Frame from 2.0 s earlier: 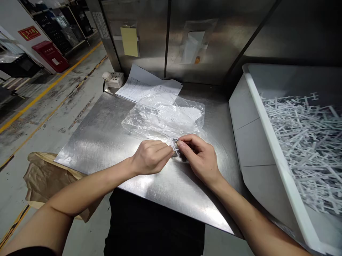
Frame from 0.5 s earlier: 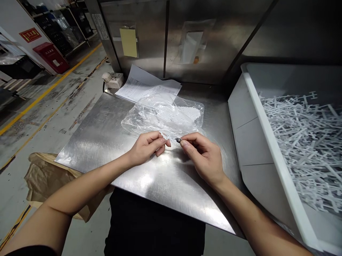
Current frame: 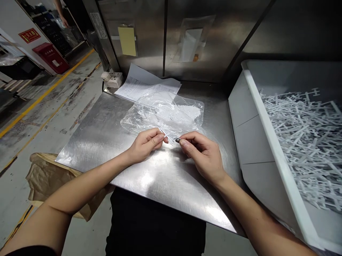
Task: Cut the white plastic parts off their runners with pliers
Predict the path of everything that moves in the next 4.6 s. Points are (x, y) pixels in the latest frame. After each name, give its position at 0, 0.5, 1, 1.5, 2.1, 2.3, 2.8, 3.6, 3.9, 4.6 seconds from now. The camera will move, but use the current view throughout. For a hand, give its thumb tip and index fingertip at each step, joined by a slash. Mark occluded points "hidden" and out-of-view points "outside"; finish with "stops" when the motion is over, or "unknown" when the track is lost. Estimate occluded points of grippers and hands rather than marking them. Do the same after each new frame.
small metal clippers: (178, 141) (177, 141) (178, 142) (178, 142) (176, 143) (176, 143) (176, 144) (182, 139) (184, 137) (174, 143)
right hand: (181, 140)/(179, 144) (178, 141)/(177, 145) (179, 140)/(177, 145) (179, 139)/(179, 146) (177, 143)/(176, 147) (176, 143)/(176, 146) (177, 141)/(176, 148) (184, 137)/(184, 145) (187, 136)/(186, 142) (176, 145)/(177, 146)

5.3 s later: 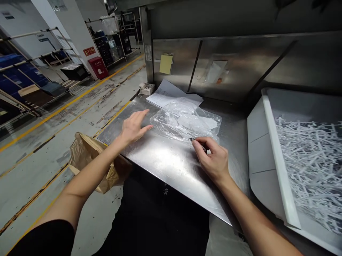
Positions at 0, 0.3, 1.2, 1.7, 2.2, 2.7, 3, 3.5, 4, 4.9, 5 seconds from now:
small metal clippers: (193, 141) (197, 141) (202, 124) (195, 120) (205, 106) (190, 128) (180, 142) (148, 143) (130, 174) (219, 166) (209, 163)
clear plastic bag of white parts: (186, 123) (186, 123) (187, 118) (189, 122) (191, 116) (190, 117) (190, 121) stops
left hand: (152, 125)/(148, 111) (162, 113)/(162, 107) (166, 103)/(174, 102) (180, 113)/(186, 101) (178, 130)/(174, 131) (176, 130)/(180, 129) (148, 153)/(154, 152) (151, 166)/(159, 169) unknown
right hand: (194, 142)/(194, 143) (194, 140)/(194, 140) (198, 122)/(198, 125) (194, 118)/(195, 122) (205, 105)/(203, 110) (191, 128)/(189, 130) (183, 140)/(180, 143) (149, 139)/(150, 145) (133, 170)/(132, 177) (222, 168)/(214, 167) (213, 166)/(208, 165)

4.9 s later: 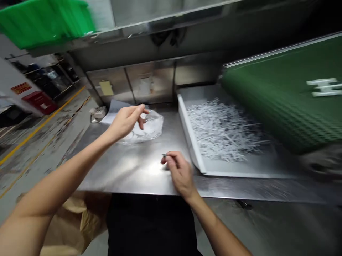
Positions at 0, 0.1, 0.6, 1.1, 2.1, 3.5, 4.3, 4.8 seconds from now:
small metal clippers: (165, 156) (159, 157) (155, 162) (157, 163) (156, 115) (147, 132) (148, 133) (149, 136)
white plastic runner: (327, 87) (327, 87) (327, 87) (228, 111) (147, 130) (144, 138) (145, 138) (148, 141)
left hand: (144, 104)/(149, 111) (156, 101)/(160, 93) outside (285, 67)/(272, 82) (145, 129)/(148, 128) (141, 137)/(143, 141) (142, 138)/(143, 141) (145, 141)/(146, 143)
right hand: (166, 157)/(163, 158) (161, 158)/(159, 159) (151, 164)/(153, 163) (153, 163)/(154, 163) (153, 116)/(157, 113) (147, 134)/(146, 132) (147, 134)/(146, 133) (148, 135)/(149, 140)

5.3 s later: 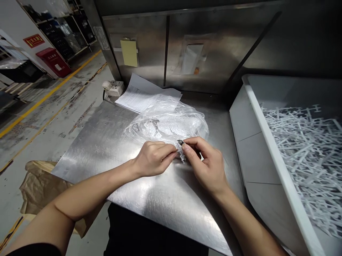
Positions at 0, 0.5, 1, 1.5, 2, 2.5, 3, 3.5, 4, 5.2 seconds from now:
small metal clippers: (182, 144) (180, 146) (179, 147) (181, 147) (179, 147) (181, 147) (182, 153) (186, 152) (182, 146) (176, 145)
white plastic runner: (180, 151) (178, 152) (178, 153) (176, 151) (180, 155) (177, 150) (175, 149) (176, 149) (181, 154) (164, 131)
left hand: (176, 152)/(174, 155) (173, 150)/(172, 156) (173, 151)/(173, 156) (171, 150)/(171, 156) (174, 153)/(171, 160) (173, 150)/(171, 157) (174, 150)/(170, 154) (176, 151)/(172, 154) (176, 154)/(173, 158) (168, 131)/(163, 132)
right hand: (183, 145)/(181, 148) (181, 148)/(179, 150) (180, 148)/(179, 150) (180, 149)/(178, 149) (180, 147)/(180, 152) (180, 150)/(179, 151) (181, 155)/(179, 150) (183, 153)/(180, 151) (182, 145)/(182, 152) (176, 149)/(174, 141)

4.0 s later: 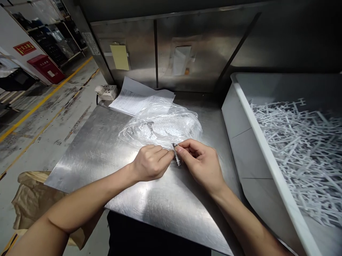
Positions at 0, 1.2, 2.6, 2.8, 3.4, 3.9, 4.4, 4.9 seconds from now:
small metal clippers: (176, 147) (170, 146) (175, 147) (173, 149) (179, 139) (179, 140) (177, 142) (175, 142)
white plastic runner: (176, 155) (157, 133) (162, 140) (167, 141) (163, 134) (163, 139) stops
left hand: (171, 155)/(169, 159) (161, 133)/(157, 134) (161, 139)/(164, 138) (166, 144)/(166, 144) (160, 137)/(164, 136) (162, 141)/(169, 140) (158, 140)/(167, 143) (162, 140)/(162, 143)
right hand: (176, 146)/(177, 153) (170, 151)/(168, 143) (176, 150)/(174, 142) (173, 151)/(172, 146) (182, 144)/(181, 138) (184, 144)/(183, 138) (184, 145)/(180, 139) (179, 144)/(179, 144)

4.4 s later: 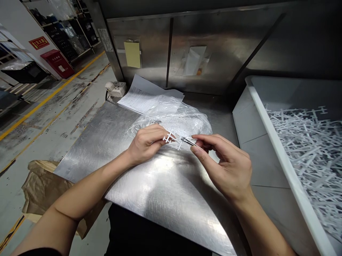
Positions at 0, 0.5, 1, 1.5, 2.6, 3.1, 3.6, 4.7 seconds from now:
small metal clippers: (188, 142) (184, 142) (183, 143) (183, 143) (182, 144) (182, 144) (181, 144) (189, 138)
left hand: (168, 138)/(177, 143) (171, 140)/(170, 143) (169, 137)/(170, 141) (170, 136)/(169, 140) (169, 136)/(169, 141) (169, 137)/(168, 141) (169, 137)/(169, 141) (172, 139)/(173, 142)
right hand: (195, 145)/(191, 139) (188, 144)/(187, 145) (186, 145)/(185, 141) (188, 146)/(185, 141) (186, 147)/(185, 142) (186, 147)/(184, 141) (185, 146)/(184, 145) (192, 141)/(192, 137)

